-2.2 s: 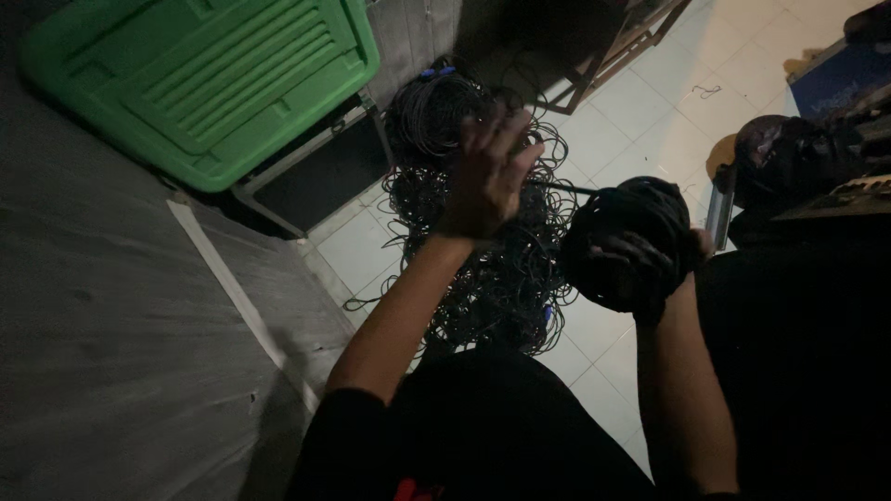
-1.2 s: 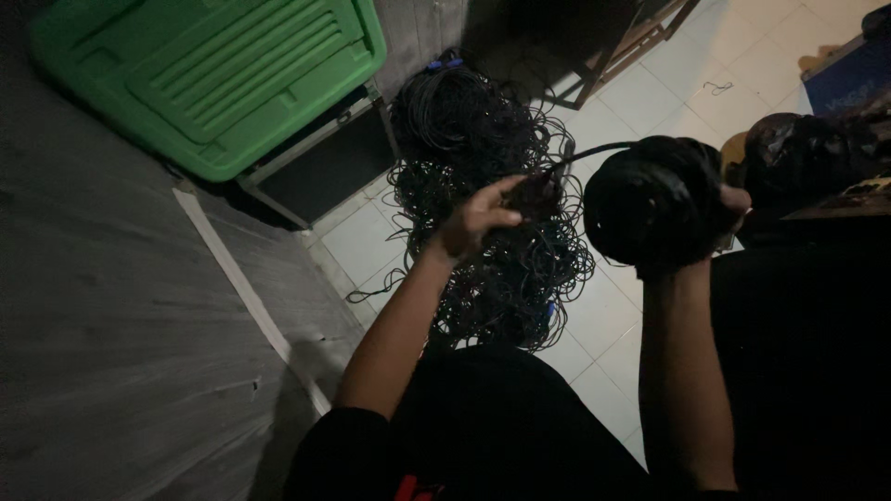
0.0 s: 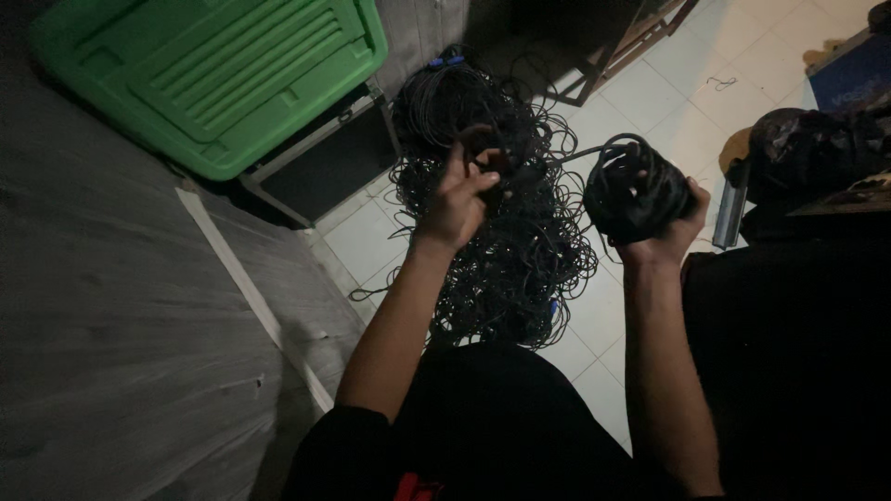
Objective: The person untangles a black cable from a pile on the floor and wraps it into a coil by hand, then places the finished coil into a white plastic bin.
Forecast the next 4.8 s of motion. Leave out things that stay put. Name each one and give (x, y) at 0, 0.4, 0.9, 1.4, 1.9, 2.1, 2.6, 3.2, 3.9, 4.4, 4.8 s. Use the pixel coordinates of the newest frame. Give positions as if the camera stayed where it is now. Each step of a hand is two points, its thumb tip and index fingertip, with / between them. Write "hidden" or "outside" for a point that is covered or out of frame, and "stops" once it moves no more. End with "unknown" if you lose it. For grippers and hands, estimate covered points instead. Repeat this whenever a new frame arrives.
coiled black cable: (638, 192) (610, 200) (622, 194) (614, 197) (586, 215) (581, 211) (584, 209) (593, 210) (554, 230) (557, 227) (580, 220)
left hand: (492, 178)/(485, 129) (481, 143)/(454, 101) (444, 138)/(512, 147) (504, 204)/(507, 192) (509, 209)/(501, 197) (507, 206)/(504, 186) (474, 191)/(518, 198) (504, 208)/(498, 205) (510, 211)/(509, 205) (523, 209)/(527, 199) (504, 200)/(495, 208)
right hand: (695, 179)/(666, 163) (657, 182)/(632, 172) (678, 181)/(657, 171) (669, 184)/(644, 172) (626, 188)/(583, 170) (623, 189)/(586, 172) (618, 198)/(589, 178) (632, 192)/(603, 171) (592, 203)/(556, 198) (592, 204)/(563, 198) (604, 201)/(582, 193)

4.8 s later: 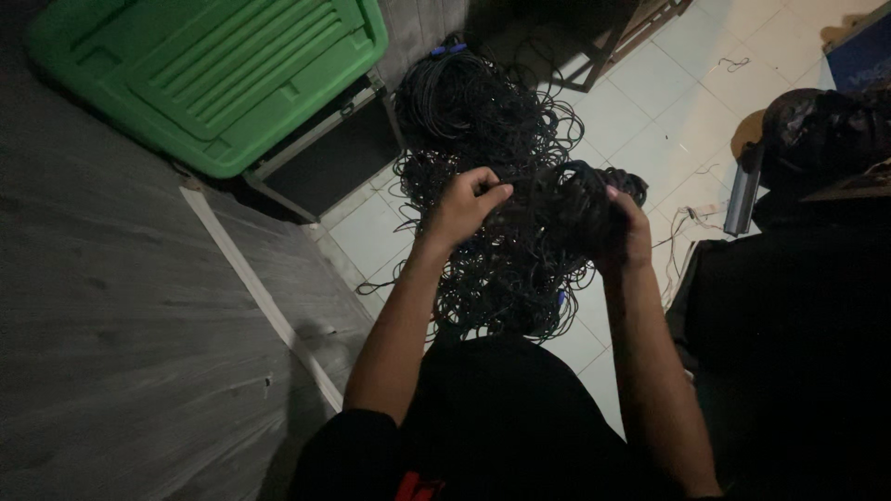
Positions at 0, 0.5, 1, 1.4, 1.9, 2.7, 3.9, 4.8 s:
coiled black cable: (588, 209) (584, 217) (682, 208) (727, 218) (664, 200) (620, 248) (731, 212) (749, 195)
left hand: (509, 190)/(500, 198) (477, 185)/(468, 178) (401, 157)/(396, 156) (395, 150)/(390, 141) (396, 118)/(457, 156) (446, 145)/(458, 145) (465, 160)/(472, 152) (385, 118)/(482, 139)
right hand: (612, 189)/(590, 181) (592, 199)/(582, 197) (733, 194)/(712, 173) (783, 203)/(760, 171) (611, 201)/(629, 212) (654, 245)/(607, 223) (809, 202)/(751, 148) (830, 195)/(770, 137)

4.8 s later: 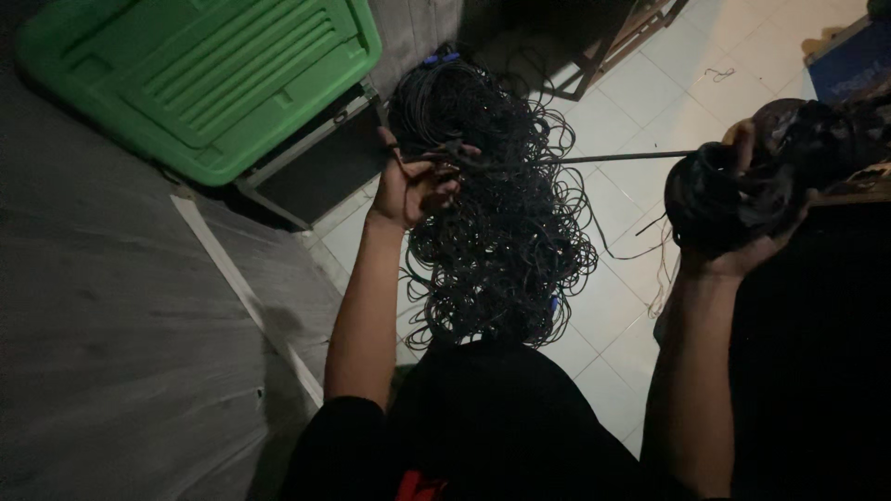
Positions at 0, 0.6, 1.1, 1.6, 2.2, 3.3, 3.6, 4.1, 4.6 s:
coiled black cable: (729, 198) (791, 202) (817, 217) (650, 189) (679, 166) (663, 166) (700, 169) (605, 257) (673, 146)
left hand: (376, 127)/(471, 147) (376, 161)/(381, 160) (314, 179)/(310, 178) (560, 173)/(570, 134) (563, 191)/(557, 206) (568, 200)/(564, 212) (549, 210)/(533, 235) (577, 177)/(550, 193) (566, 197)/(544, 220)
right hand: (808, 197)/(749, 143) (860, 225)/(812, 155) outside/(857, 209) (749, 185)/(696, 143) (678, 160)/(678, 134) (735, 174)/(666, 120) (674, 164)/(670, 171) (692, 248)/(624, 224) (645, 142)/(638, 157)

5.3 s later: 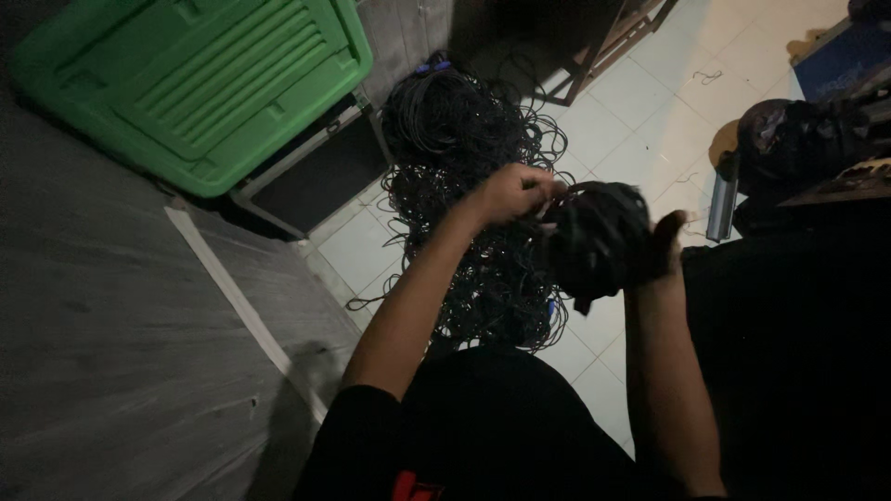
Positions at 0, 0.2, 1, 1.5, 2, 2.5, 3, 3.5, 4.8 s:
coiled black cable: (601, 239) (643, 203) (721, 169) (551, 256) (589, 214) (652, 133) (641, 144) (545, 251) (600, 140)
left hand: (560, 190)/(560, 197) (540, 191)/(535, 205) (470, 201)/(452, 219) (463, 127)/(450, 156) (525, 180)/(529, 191) (541, 214)/(551, 205) (536, 165)/(515, 188) (535, 151)/(528, 173) (526, 92)/(502, 92)
right hand: (688, 212)/(616, 206) (749, 187)/(667, 155) (766, 168)/(737, 140) (545, 247)/(547, 239) (662, 202)/(602, 181) (655, 143)/(655, 122) (593, 159)/(603, 169) (590, 247)/(546, 232) (598, 124)/(594, 132)

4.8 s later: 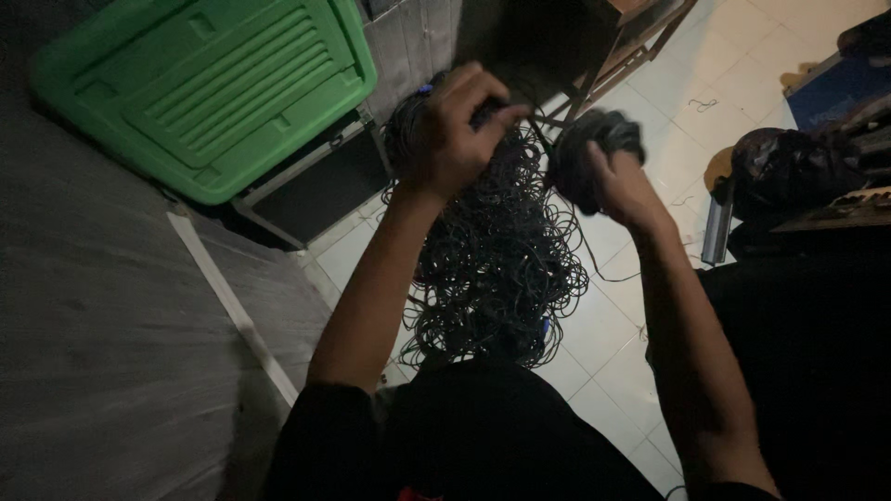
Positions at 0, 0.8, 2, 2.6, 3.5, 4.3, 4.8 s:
coiled black cable: (594, 157) (611, 135) (540, 220) (638, 115) (536, 236) (575, 185) (566, 177)
left hand: (522, 111)/(500, 110) (527, 178)/(526, 179) (549, 137)/(533, 163) (550, 169)/(545, 191) (558, 169)/(541, 184) (525, 184)/(542, 185) (516, 201)/(555, 192)
right hand: (593, 143)/(590, 150) (710, 98)/(620, 105) (581, 180)/(536, 197) (719, 108)/(645, 93) (581, 194)/(538, 212) (628, 181)/(598, 156) (569, 199)/(568, 176)

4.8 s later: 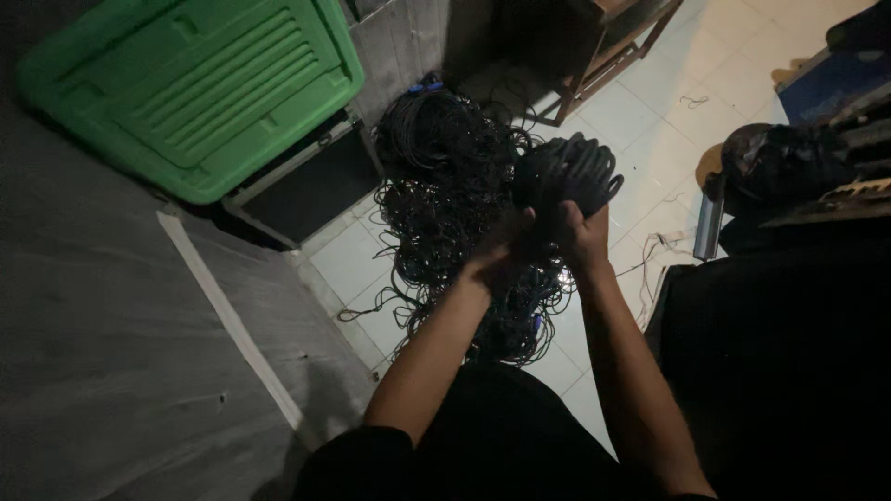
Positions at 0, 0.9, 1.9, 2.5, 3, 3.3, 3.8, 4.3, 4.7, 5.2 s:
coiled black cable: (565, 181) (583, 229) outside outside outside outside outside outside outside outside
left hand: (515, 205)/(554, 196) (560, 271)/(562, 244) outside/(875, 355) outside outside outside outside outside outside outside
right hand: (569, 203)/(567, 180) (616, 259)/(610, 257) outside outside outside outside outside outside outside outside

